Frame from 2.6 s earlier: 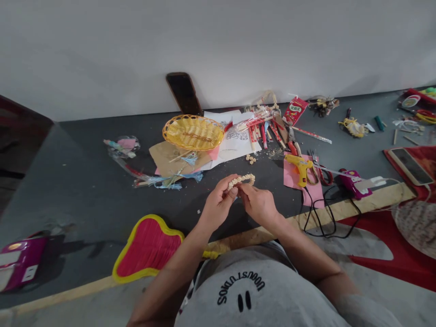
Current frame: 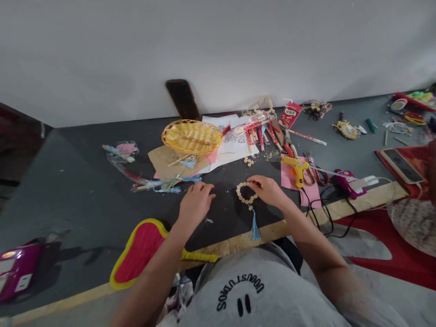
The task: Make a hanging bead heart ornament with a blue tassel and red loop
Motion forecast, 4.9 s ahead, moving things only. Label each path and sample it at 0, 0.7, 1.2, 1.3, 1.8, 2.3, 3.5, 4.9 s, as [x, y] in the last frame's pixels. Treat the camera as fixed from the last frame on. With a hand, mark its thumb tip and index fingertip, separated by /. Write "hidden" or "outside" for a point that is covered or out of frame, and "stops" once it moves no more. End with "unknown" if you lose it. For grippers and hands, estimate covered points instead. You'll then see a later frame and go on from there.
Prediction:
left hand: [212, 194]/[213, 189] [236, 195]/[237, 198] [234, 197]/[233, 201] [234, 196]/[233, 201] [233, 198]/[233, 203] [220, 192]/[219, 187] [205, 179]/[203, 169] [240, 183]/[240, 182]
right hand: [250, 184]/[246, 184] [241, 199]/[237, 200] [254, 190]/[254, 197] [256, 189]/[254, 195] [262, 187]/[260, 192] [280, 172]/[276, 176] [304, 130]/[300, 126] [259, 208]/[259, 206]

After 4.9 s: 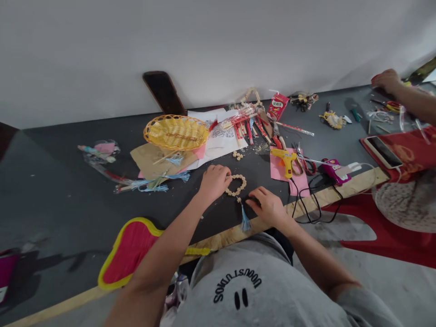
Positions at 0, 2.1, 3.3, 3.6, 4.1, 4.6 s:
bead heart with blue tassel: [236, 185] [221, 182] stops
red thread spool: hidden hidden hidden [263, 100] [258, 115] [258, 115]
length of thin red thread: hidden hidden [137, 172] [158, 152] [190, 138] [212, 134]
left hand: [229, 178]/[229, 177] [193, 182]/[183, 162] [137, 174]/[135, 174] [160, 151]/[161, 153] [188, 118]/[191, 121] [205, 125]/[207, 130]

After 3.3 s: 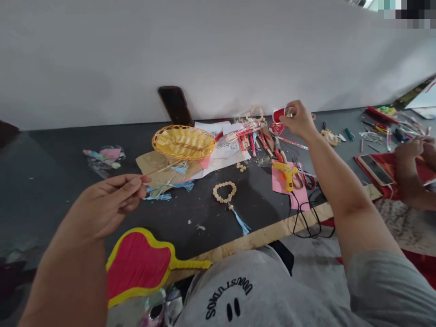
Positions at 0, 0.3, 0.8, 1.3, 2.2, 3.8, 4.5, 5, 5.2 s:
red thread spool: hidden [268, 118] [262, 130] stops
yellow-handled scissors: [298, 178] [298, 178] [298, 178] [298, 178] [298, 178] [324, 154] [240, 177] [225, 184] [229, 181]
length of thin red thread: [151, 181] [172, 162] [200, 149] [221, 146] [218, 157] [210, 161] [204, 166] [203, 165] [199, 164]
left hand: [152, 183]/[148, 182] [174, 162]/[174, 163] [200, 131]/[203, 133] [215, 138]/[216, 142] [210, 151]/[214, 148] [203, 156]/[209, 156] [205, 155]/[206, 157] [201, 147]/[210, 156] [197, 142]/[211, 161]

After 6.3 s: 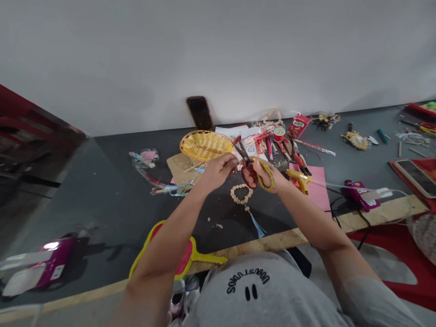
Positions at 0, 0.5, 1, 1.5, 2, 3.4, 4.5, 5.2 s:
yellow-handled scissors: [253, 164] [251, 170] [255, 166] [322, 138] [330, 161] stops
length of thin red thread: [240, 164] [239, 165] [242, 165] [227, 129] [208, 126] [240, 186] [249, 194] [242, 195]
left hand: [239, 159]/[236, 169] [241, 163]/[240, 168] [232, 173]/[239, 175] [226, 127]/[228, 130] [205, 113]/[217, 118] [238, 187]/[247, 181] [239, 198]/[235, 201] [238, 197]/[239, 198]
right hand: [252, 162]/[246, 169] [249, 166]/[243, 175] [261, 151]/[248, 169] [318, 140]/[320, 139] [309, 141]/[308, 141] [241, 185]/[248, 193] [261, 184]/[262, 185] [242, 197]/[244, 201]

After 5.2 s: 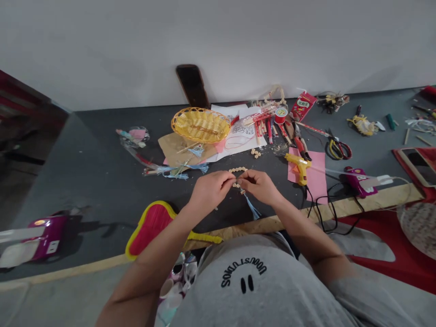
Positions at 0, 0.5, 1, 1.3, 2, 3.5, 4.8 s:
bead heart with blue tassel: [238, 177] [238, 177] [239, 177] [238, 178] [235, 181] [236, 184] [234, 186]
length of thin red thread: [237, 179] [250, 171] [252, 161] [247, 172] [237, 176] [237, 179] [232, 180]
left hand: [232, 180]/[234, 182] [231, 173]/[232, 169] [233, 171]/[235, 171] [237, 173]/[237, 169] [235, 173]/[238, 173] [235, 176]/[238, 175] [226, 176]/[229, 179]
right hand: [237, 181]/[239, 184] [252, 172]/[253, 177] [256, 161]/[257, 168] [251, 175]/[250, 179] [240, 176]/[241, 181] [240, 183]/[242, 187] [241, 186]/[242, 188]

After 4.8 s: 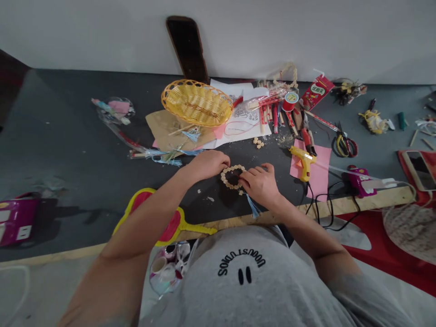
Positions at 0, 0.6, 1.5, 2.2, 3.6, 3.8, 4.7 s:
length of thin red thread: [231, 170] [231, 160] [233, 157] [240, 158] [233, 157] stops
left hand: [225, 165]/[228, 169] [221, 162]/[226, 164] [230, 157]/[230, 158] [234, 156]/[229, 156] [237, 161]/[232, 147] stops
right hand: [241, 178]/[241, 179] [234, 160]/[231, 162] [237, 160]/[232, 158] [248, 159]/[246, 159] [237, 156]/[234, 157] [237, 156]/[234, 157] [238, 158]/[236, 162]

